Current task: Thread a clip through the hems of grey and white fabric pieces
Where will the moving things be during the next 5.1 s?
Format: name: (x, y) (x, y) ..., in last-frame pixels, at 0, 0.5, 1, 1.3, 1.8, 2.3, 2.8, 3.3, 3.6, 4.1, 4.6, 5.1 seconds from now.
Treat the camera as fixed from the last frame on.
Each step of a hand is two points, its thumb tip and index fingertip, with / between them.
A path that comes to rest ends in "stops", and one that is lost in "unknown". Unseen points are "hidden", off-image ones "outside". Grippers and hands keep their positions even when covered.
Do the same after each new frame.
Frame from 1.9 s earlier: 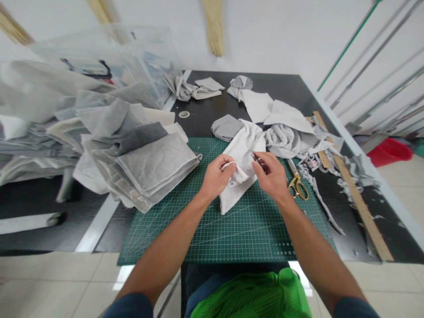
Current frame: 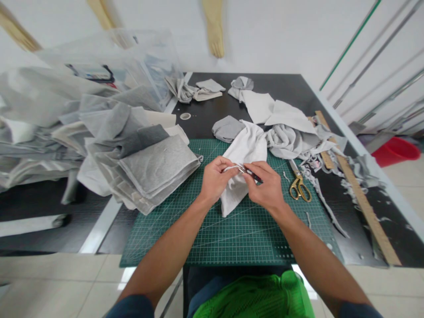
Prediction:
small black metal clip tool: (252, 175) (251, 175) (253, 175) (253, 175) (256, 175) (253, 175) (253, 175) (254, 176) (254, 176) (254, 175) (262, 169) (265, 169)
left hand: (240, 170)/(233, 168) (240, 172)/(236, 170) (240, 172)/(231, 161) (242, 172)/(232, 160) (236, 167)/(230, 162) (239, 171)/(235, 160) (239, 174)/(235, 160) (240, 175)/(236, 161) (240, 176)/(236, 161) (239, 174)/(235, 161) (243, 177)/(238, 173) (230, 168)/(232, 165)
right hand: (246, 174)/(242, 166) (244, 174)/(240, 170) (244, 174)/(241, 170) (245, 174)/(241, 171) (247, 174)/(246, 167) (244, 176)/(241, 169) (243, 177)/(240, 171) (243, 178)/(240, 172) (243, 178)/(241, 173) (242, 179)/(242, 172) (252, 168)/(253, 171) (256, 171)/(256, 172)

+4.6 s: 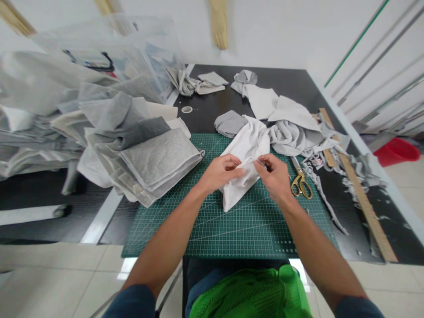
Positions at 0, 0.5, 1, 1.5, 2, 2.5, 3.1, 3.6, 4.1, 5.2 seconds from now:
small black metal clip tool: (265, 164) (268, 165) (269, 166) (271, 167) (258, 171) (267, 167) (265, 156) (258, 162) (252, 168) (252, 168)
left hand: (245, 172)/(241, 168) (232, 162)/(234, 160) (236, 163)/(236, 160) (241, 162)/(241, 167) (244, 164)/(238, 174) (251, 176)/(238, 174) (241, 165)/(235, 157) (240, 163)/(237, 157) (239, 164)/(236, 156) (242, 168)/(236, 153)
right hand: (255, 163)/(256, 166) (258, 167)/(258, 168) (256, 169)/(253, 167) (256, 164)/(253, 171) (245, 175)/(245, 170) (252, 167)/(252, 172) (265, 158)/(262, 150) (256, 163)/(251, 153) (244, 170)/(241, 163) (248, 169)/(243, 161)

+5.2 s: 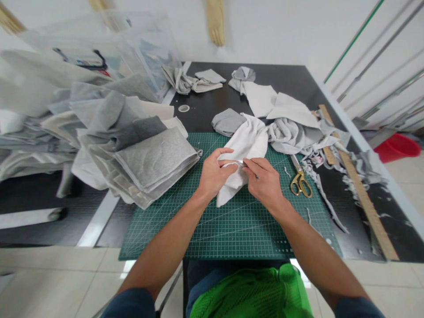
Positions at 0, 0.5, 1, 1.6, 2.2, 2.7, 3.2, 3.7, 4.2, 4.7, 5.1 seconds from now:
small black metal clip tool: (250, 168) (250, 168) (251, 168) (252, 168) (253, 169) (272, 165) (268, 167) (264, 169) (264, 169) (267, 166) (284, 159)
left hand: (240, 168)/(234, 153) (239, 167)/(233, 152) (239, 166)/(233, 152) (239, 167)/(233, 152) (240, 167)/(233, 151) (237, 173)/(237, 166) (231, 157)/(230, 169) (233, 156)/(231, 170) (241, 162)/(239, 167) (246, 176)/(242, 169) (232, 167)/(230, 166)
right hand: (246, 169)/(241, 161) (248, 168)/(240, 164) (247, 168)/(242, 162) (248, 169)/(243, 163) (248, 168)/(244, 163) (259, 162)/(258, 166) (256, 164)/(256, 171) (248, 167)/(247, 174) (247, 168)/(246, 171) (252, 162)/(252, 168) (275, 151)/(272, 159)

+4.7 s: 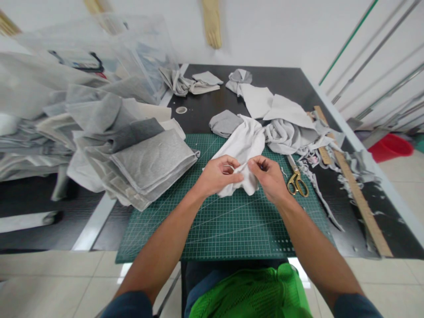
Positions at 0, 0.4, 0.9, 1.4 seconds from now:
small black metal clip tool: (263, 166) (279, 159) (266, 166) (263, 167)
left hand: (242, 176)/(239, 170) (228, 167)/(227, 167) (222, 160)/(220, 168) (228, 166)/(224, 171)
right hand: (248, 162)/(248, 169) (270, 151)/(268, 159) (252, 165)/(251, 170) (248, 165)/(250, 175)

